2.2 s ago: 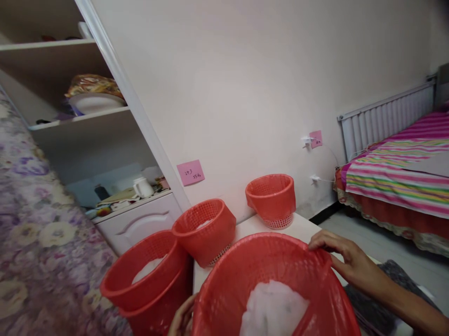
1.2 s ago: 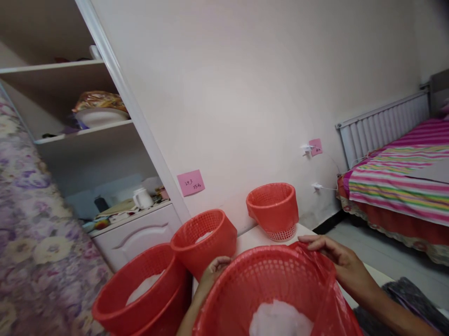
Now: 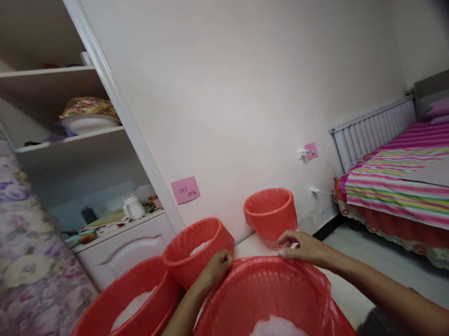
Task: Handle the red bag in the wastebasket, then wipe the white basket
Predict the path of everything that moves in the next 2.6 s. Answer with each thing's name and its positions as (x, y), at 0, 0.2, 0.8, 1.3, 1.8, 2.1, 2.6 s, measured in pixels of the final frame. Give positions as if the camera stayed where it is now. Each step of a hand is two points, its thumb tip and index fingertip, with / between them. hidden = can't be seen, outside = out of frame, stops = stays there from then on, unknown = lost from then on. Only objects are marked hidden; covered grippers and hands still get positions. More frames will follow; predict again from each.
red plastic bag with white waste: (270, 302) (272, 301) (279, 305) (280, 333) outside outside outside
left hand: (234, 260)/(229, 266) (228, 255)/(226, 261) (225, 268)/(225, 270) (198, 306)/(195, 312) (181, 308)/(183, 284) outside/(171, 310) (133, 313)/(134, 295)
right hand: (283, 253)/(281, 249) (285, 253)/(278, 249) (277, 238)/(272, 238) (297, 257)/(288, 257) outside outside (369, 282)/(360, 279)

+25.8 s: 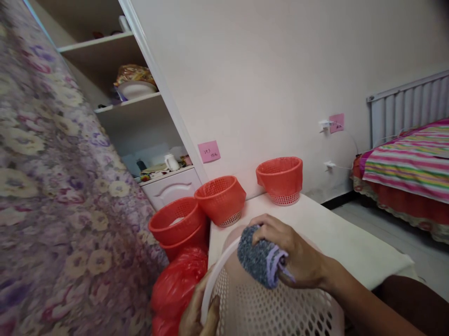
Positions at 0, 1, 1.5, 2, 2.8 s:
white perforated wastebasket: (267, 294) (268, 292) (259, 283) (262, 284) (267, 287)
gray cloth with purple trim: (261, 257) (274, 250) (314, 257) (287, 251) (316, 253)
right hand: (275, 267)/(253, 248) (286, 260)/(270, 239) (313, 253)/(313, 237) (298, 263)/(285, 240) (311, 257)/(310, 238)

